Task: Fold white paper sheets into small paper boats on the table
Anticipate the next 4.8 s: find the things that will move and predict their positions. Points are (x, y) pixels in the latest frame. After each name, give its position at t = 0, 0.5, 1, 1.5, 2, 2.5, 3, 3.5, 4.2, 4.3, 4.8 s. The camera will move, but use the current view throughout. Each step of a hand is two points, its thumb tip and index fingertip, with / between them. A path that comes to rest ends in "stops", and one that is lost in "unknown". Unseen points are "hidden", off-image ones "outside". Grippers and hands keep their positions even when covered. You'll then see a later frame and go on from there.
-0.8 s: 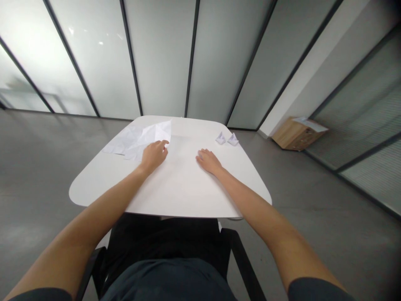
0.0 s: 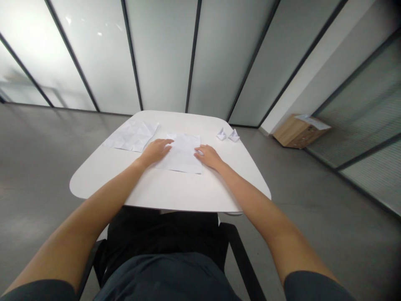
left hand: (172, 149)/(175, 144) (163, 150)/(166, 148) (167, 150)/(168, 148) (165, 151)/(168, 139) (164, 151)/(166, 141) (161, 151)/(166, 153) (169, 156)/(171, 151) (173, 163)/(172, 148) (171, 154)/(170, 150) (170, 153)/(168, 147) (170, 153)/(170, 135)
right hand: (195, 154)/(194, 150) (198, 155)/(197, 150) (199, 153)/(198, 144) (200, 153)/(198, 139) (200, 153)/(200, 143) (205, 154)/(199, 155) (195, 158)/(194, 154) (191, 161)/(191, 151) (188, 163)/(184, 155) (188, 163)/(183, 155) (187, 163)/(180, 155)

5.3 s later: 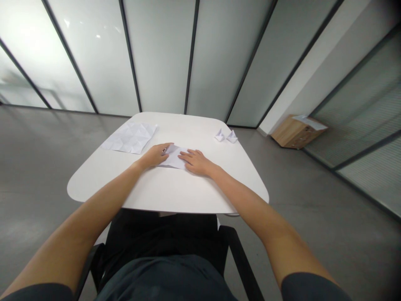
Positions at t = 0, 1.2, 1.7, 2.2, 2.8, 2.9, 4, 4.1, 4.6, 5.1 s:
creased white paper sheet: (175, 157) (183, 161) (183, 159) stops
left hand: (168, 156)/(172, 144) (174, 159)/(176, 157) (175, 158)/(175, 156) (175, 158)/(178, 155) (174, 158)/(178, 148) (175, 158)/(179, 152) (178, 169)/(180, 160) (178, 170)/(180, 159) (177, 166)/(180, 159) (174, 164)/(176, 160)
right hand: (186, 165)/(178, 157) (194, 158)/(192, 158) (192, 157)/(195, 152) (192, 158)/(193, 141) (194, 159)/(185, 157) (194, 159)/(185, 158) (193, 159)/(192, 161) (193, 160)/(192, 161) (189, 165)/(188, 162) (196, 161)/(194, 163)

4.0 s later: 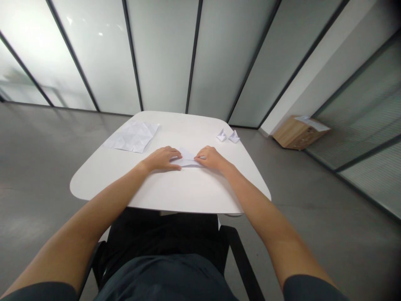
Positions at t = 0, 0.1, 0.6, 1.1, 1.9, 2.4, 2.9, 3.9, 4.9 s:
creased white paper sheet: (187, 159) (187, 159) (185, 157) (185, 157) (180, 157) (180, 157) (182, 156) (181, 155) (182, 151)
left hand: (181, 169)/(182, 159) (181, 169)/(182, 159) (179, 165)/(182, 158) (177, 163)/(178, 159) (172, 155)/(169, 156) (169, 155)/(171, 153) (173, 156)/(175, 159) (176, 158)/(175, 146) (168, 152)/(173, 149)
right hand: (196, 159)/(194, 160) (196, 159)/(195, 161) (191, 164)/(190, 162) (199, 161)/(196, 163) (191, 160)/(190, 158) (193, 157)/(190, 153) (193, 157)/(189, 158) (187, 159)/(188, 154) (196, 153)/(192, 152)

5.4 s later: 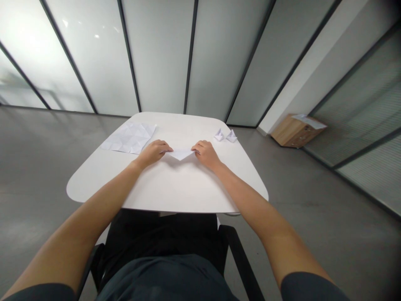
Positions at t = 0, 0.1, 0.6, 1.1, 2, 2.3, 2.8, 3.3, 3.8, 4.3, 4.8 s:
left hand: (164, 152)/(172, 152) (164, 155)/(172, 156) (168, 160)/(177, 158) (172, 159)/(175, 158) (165, 153)/(169, 148) (164, 154)/(174, 150) (176, 158)/(179, 152) (174, 157)/(174, 152) (173, 153)/(175, 149) (172, 150)/(176, 142) (168, 153)/(172, 138)
right hand: (197, 152)/(191, 152) (196, 155)/(191, 155) (190, 162)/(183, 159) (189, 158)/(185, 156) (198, 156)/(194, 153) (198, 155)/(192, 153) (185, 158)/(181, 156) (186, 158)/(185, 154) (189, 154)/(187, 149) (194, 148)/(202, 136) (188, 155)/(190, 151)

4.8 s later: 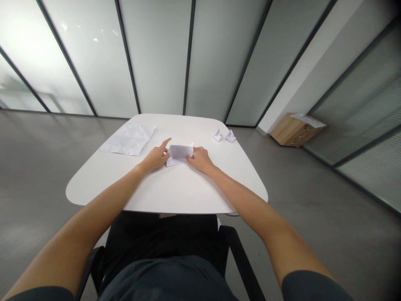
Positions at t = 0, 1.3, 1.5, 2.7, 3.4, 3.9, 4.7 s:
creased white paper sheet: (180, 154) (178, 159) (179, 161) (178, 162) (177, 164) (178, 162) (179, 158)
left hand: (167, 154)/(171, 139) (168, 160)/(173, 160) (175, 161)/(175, 162) (177, 168)/(177, 162) (176, 164)/(177, 160) (173, 172)/(177, 167) (176, 158)/(177, 159)
right hand: (187, 156)/(189, 152) (192, 160)/(185, 160) (188, 161)/(184, 162) (182, 167)/(181, 163) (177, 166)/(180, 160) (182, 170)/(179, 165) (184, 158)/(183, 158)

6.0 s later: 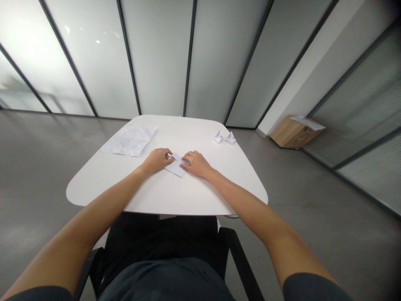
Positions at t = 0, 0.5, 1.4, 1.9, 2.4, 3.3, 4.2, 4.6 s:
left hand: (174, 160)/(172, 156) (173, 160)/(172, 156) (171, 160)/(177, 157) (170, 160)/(175, 158) (173, 162)/(175, 156) (173, 161)/(174, 158) (166, 159)/(168, 155) (163, 160)/(166, 160)
right hand: (181, 165)/(182, 160) (182, 162)/(181, 157) (184, 159)/(180, 151) (181, 162)/(179, 162) unknown

